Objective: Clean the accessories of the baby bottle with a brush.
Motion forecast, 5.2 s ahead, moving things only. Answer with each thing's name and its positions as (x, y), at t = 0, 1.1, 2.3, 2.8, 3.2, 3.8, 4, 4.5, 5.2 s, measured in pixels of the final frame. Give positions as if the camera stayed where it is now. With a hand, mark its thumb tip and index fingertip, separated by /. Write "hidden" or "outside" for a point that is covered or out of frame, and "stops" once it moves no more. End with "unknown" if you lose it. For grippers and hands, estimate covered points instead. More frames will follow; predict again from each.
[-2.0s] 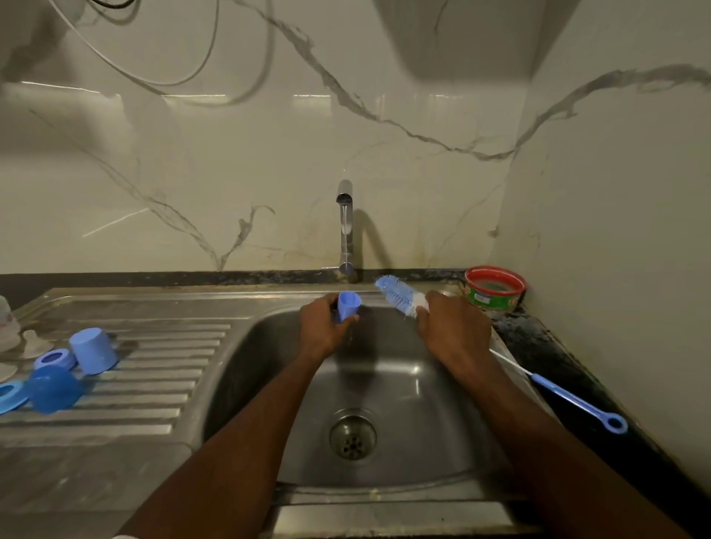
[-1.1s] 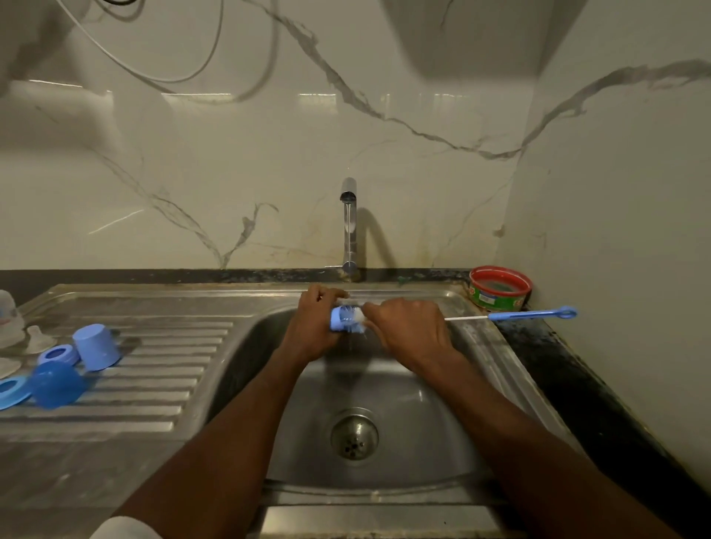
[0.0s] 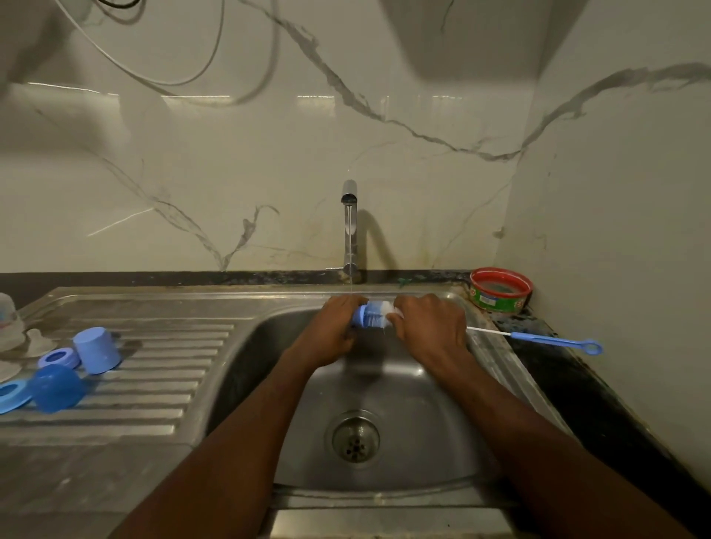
blue and white bottle brush: (473, 329) (462, 321) (473, 317) (459, 300) (461, 300) (468, 324) (459, 328) (465, 324) (488, 326)
small periwinkle bottle cap: (360, 317) (348, 321) (362, 312) (361, 311) (350, 303) (339, 306) (341, 316) (349, 314) (348, 317)
left hand: (361, 331)/(366, 304) (367, 330)/(358, 316) (365, 335)/(367, 306) (363, 336)/(365, 309) (360, 321)/(350, 292) (349, 314)/(340, 300) (349, 320)/(339, 307) (355, 329)/(351, 307) (346, 326)/(351, 303)
right hand: (389, 311)/(399, 300) (376, 316)/(379, 298) (386, 308)/(389, 296) (387, 303)/(388, 293) (379, 300)/(383, 287) (383, 310)/(392, 302) (371, 306)/(381, 299) (381, 310)/(390, 302) (413, 310)/(416, 307)

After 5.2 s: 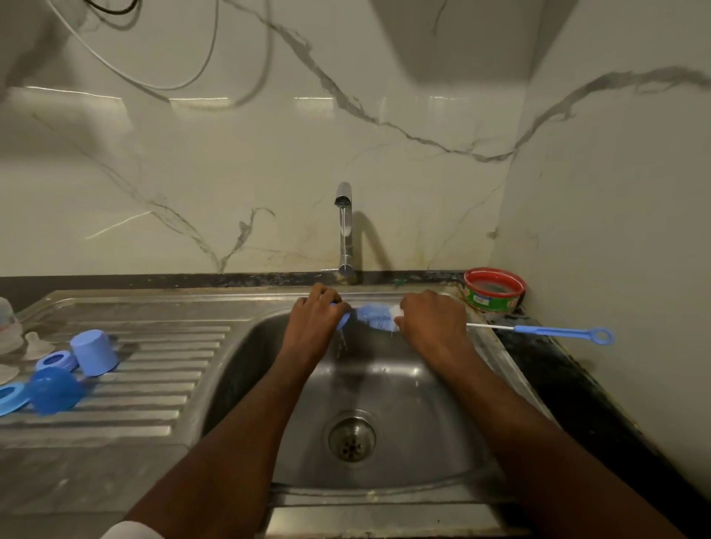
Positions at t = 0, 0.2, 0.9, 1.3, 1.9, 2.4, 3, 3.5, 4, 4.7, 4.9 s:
blue and white bottle brush: (480, 326) (490, 332) (483, 347) (485, 349) (485, 352) (489, 352) (489, 351) (490, 353) (467, 377) (407, 369) (333, 348)
small periwinkle bottle cap: (343, 318) (345, 316) (339, 297) (346, 299) (344, 311) (347, 325) (341, 320) (334, 337) (316, 368) (269, 334) (184, 298)
left hand: (341, 327)/(346, 304) (340, 327)/(345, 304) (350, 309)/(337, 297) (354, 316)/(339, 305) (351, 318)/(339, 308) (356, 334)/(339, 305) (352, 331)/(337, 310) (340, 347)/(327, 326) (318, 383)/(305, 359) (270, 345)/(261, 319) (185, 304)/(166, 279)
right hand: (406, 310)/(410, 307) (413, 321)/(416, 313) (400, 337)/(408, 327) (401, 335)/(412, 325) (399, 337)/(412, 327) (401, 336)/(414, 325) (399, 332)/(413, 321) (403, 335)/(413, 324) (379, 351)/(388, 337) (330, 323)/(338, 319) (256, 307)/(270, 305)

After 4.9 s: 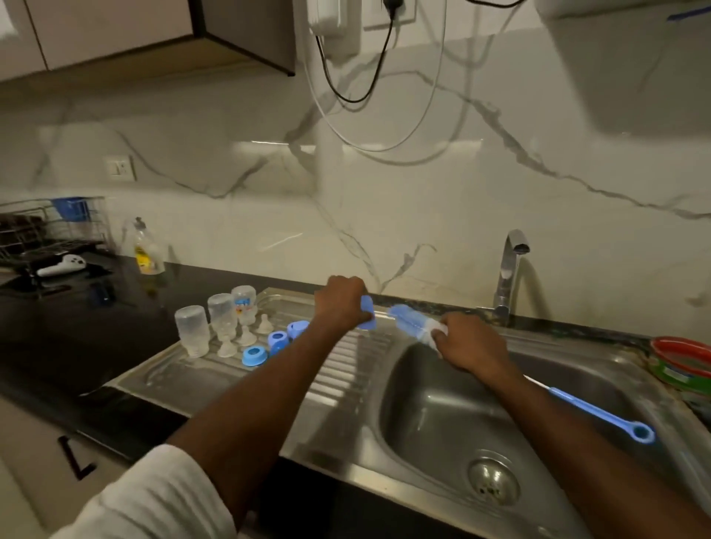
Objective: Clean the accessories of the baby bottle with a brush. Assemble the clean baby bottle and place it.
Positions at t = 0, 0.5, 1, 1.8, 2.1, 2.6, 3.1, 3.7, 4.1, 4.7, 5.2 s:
blue and white bottle brush: (527, 378) (464, 369) (593, 412) (659, 432) (680, 404) outside outside outside stops
small periwinkle bottle cap: (367, 310) (327, 331) (324, 322) stops
left hand: (372, 315)/(359, 293) (324, 329)/(323, 307) (405, 319)/(400, 309) (498, 294)/(496, 302) (504, 317)/(497, 290) (541, 347)/(529, 313) (517, 383)/(513, 368) (402, 327)/(408, 319) (271, 304)/(278, 304) (233, 313)/(241, 319) (244, 312)/(253, 314)
right hand: (432, 329)/(440, 330) (394, 330)/(400, 329) (477, 356)/(496, 361) (569, 373)/(572, 374) (582, 339)/(583, 338) outside outside (460, 322)/(466, 323) (294, 315)/(295, 317) (263, 337)/(257, 341) (257, 332)/(255, 326)

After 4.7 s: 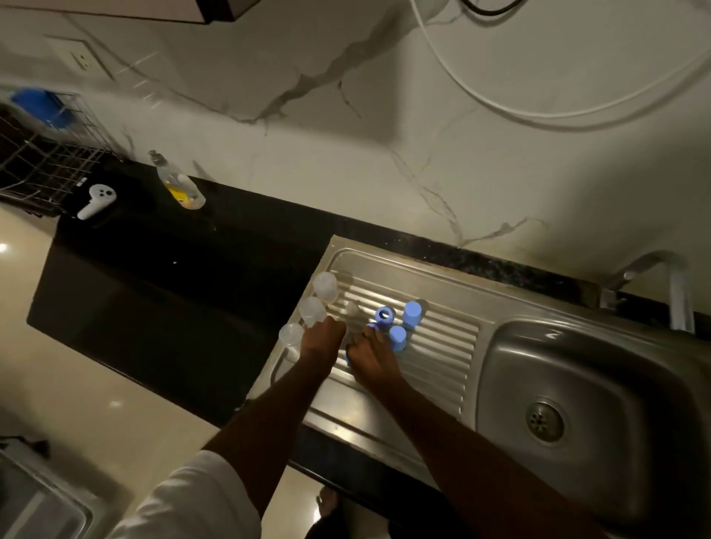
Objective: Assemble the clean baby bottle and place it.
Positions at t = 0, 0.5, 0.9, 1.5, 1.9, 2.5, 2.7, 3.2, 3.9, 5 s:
sky-blue screw ring: hidden hidden (419, 295) (496, 248) (465, 323) (437, 329) (428, 325) (423, 318) (416, 310) (407, 304)
clear silicone nipple: hidden hidden (374, 286) (429, 233) (412, 281) (413, 331) (414, 328) (421, 323) (418, 316) (411, 311)
left hand: (331, 331)/(336, 326) (342, 332)/(347, 323) (375, 298)/(367, 295) (426, 236)/(434, 241) (423, 284)/(412, 287) (423, 337)/(413, 340) (421, 330)/(418, 336) (424, 321)/(419, 329) (415, 310)/(411, 321) (413, 303)/(405, 319)
right hand: (365, 354)/(362, 359) (360, 354)/(356, 346) (398, 301)/(412, 285) (492, 266)/(497, 235) (460, 334)/(462, 310) (429, 341)/(438, 322) (422, 337)/(431, 319) (412, 331)/(427, 315) (424, 317)/(421, 325) (412, 311)/(412, 321)

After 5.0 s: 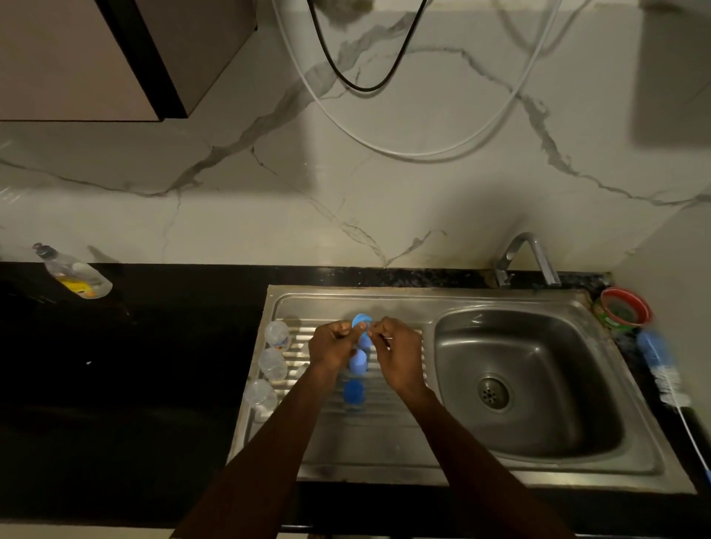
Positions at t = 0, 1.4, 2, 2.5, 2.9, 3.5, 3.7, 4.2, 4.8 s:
sky-blue screw ring: (362, 325) (348, 352) (367, 288) (415, 351) (414, 319) (430, 354) (418, 242) (391, 338) (375, 345)
clear plastic baby bottle: (261, 397) hidden (294, 310) (345, 351) (359, 308) (345, 349) (356, 277) (354, 340) (351, 343)
clear silicone nipple: (368, 329) (357, 354) (378, 292) hidden hidden hidden hidden (408, 338) (387, 344)
left hand: (369, 320)/(366, 337) (294, 393)/(241, 375) (305, 306)/(276, 308) (351, 357)/(336, 337) (359, 324)/(351, 305) (349, 356)/(339, 336) (356, 277)/(342, 269) (360, 354)/(351, 321) (364, 358)/(357, 326)
right hand: (371, 327)/(372, 336) (343, 365)/(347, 350) (355, 298)/(357, 280) (411, 361)/(422, 350) (414, 328)/(417, 320) (417, 358)/(431, 346) (417, 254)/(415, 240) (390, 353)/(392, 330) (372, 334)/(377, 341)

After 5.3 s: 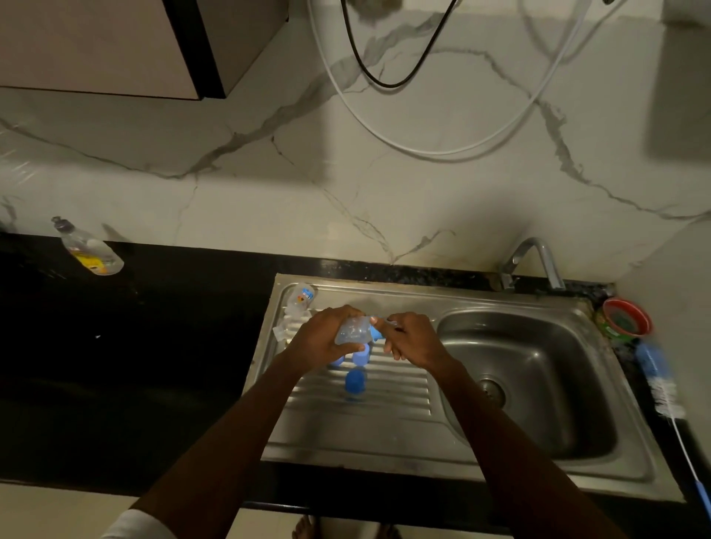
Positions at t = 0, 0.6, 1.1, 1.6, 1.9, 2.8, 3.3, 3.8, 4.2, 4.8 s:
sky-blue screw ring: (375, 330) (369, 327) (355, 340) (324, 358) (337, 293) (351, 329) (330, 324) (255, 339) (194, 345) (192, 335)
translucent dark blue dome cap: (354, 381) (354, 381) (354, 381) (351, 384) (418, 261) (366, 329) (344, 322) (248, 339) (188, 340) (189, 330)
clear plastic baby bottle: (353, 331) (349, 335) (335, 345) (306, 360) (310, 295) (327, 333) (309, 331) (246, 343) (200, 351) (198, 348)
clear silicone nipple: (390, 326) (384, 326) (368, 341) (337, 356) (352, 292) hidden hidden hidden hidden hidden
left hand: (362, 344)/(357, 314) (365, 349)/(356, 325) (346, 358)/(341, 330) (316, 372)/(311, 345) (324, 310)/(319, 288) (341, 343)/(336, 327) (324, 341)/(320, 323) (264, 354)/(251, 331) (204, 357)/(187, 336) (203, 326)/(169, 304)
right hand: (372, 319)/(382, 339) (369, 337)/(378, 325) (355, 348)/(366, 344) (353, 390)/(348, 377) (413, 279)/(404, 265) (355, 338)/(358, 319) (333, 334)/(338, 313) (277, 342)/(277, 320) (285, 345)/(285, 335) (304, 324)/(302, 304)

